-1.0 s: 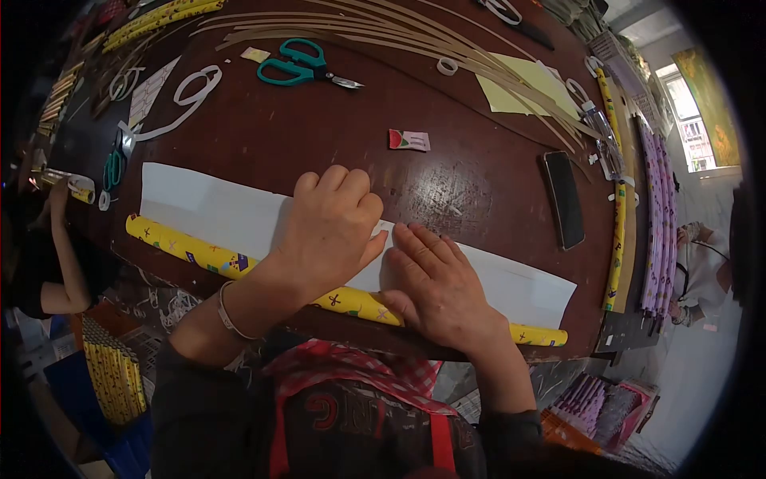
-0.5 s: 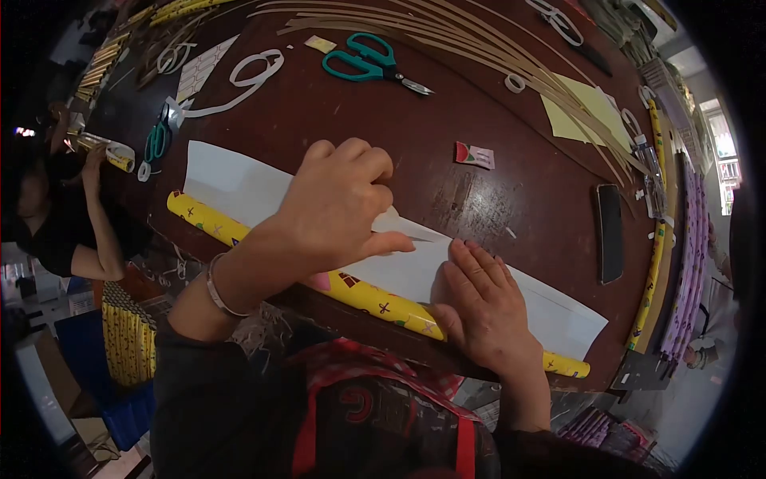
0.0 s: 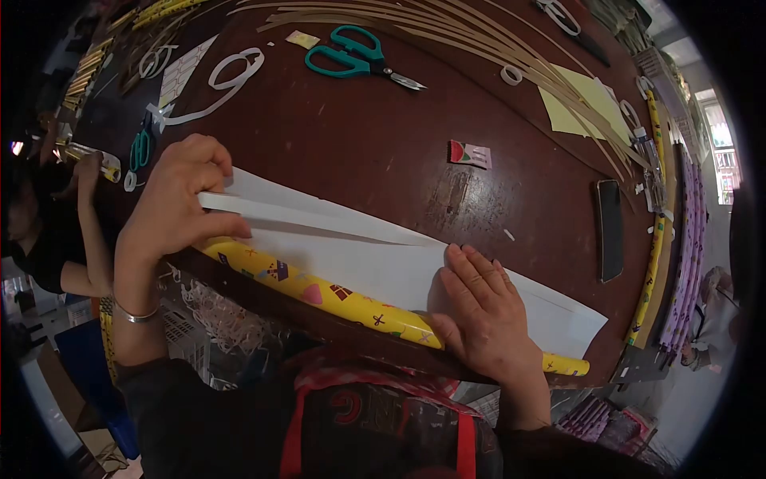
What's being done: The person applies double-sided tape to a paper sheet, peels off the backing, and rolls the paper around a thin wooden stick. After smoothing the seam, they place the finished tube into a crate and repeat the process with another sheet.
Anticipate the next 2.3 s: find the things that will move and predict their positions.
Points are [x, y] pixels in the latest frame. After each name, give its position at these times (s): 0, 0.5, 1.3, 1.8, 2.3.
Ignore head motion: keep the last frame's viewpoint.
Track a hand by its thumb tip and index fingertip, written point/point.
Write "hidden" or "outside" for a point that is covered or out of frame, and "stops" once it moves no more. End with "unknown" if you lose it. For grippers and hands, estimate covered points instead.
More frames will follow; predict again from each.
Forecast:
white double-sided tape roll: [208, 199] [173, 174] [184, 164] stops
left hand: [244, 237]/[204, 204] [197, 173]/[168, 171] [203, 170]/[176, 167] stops

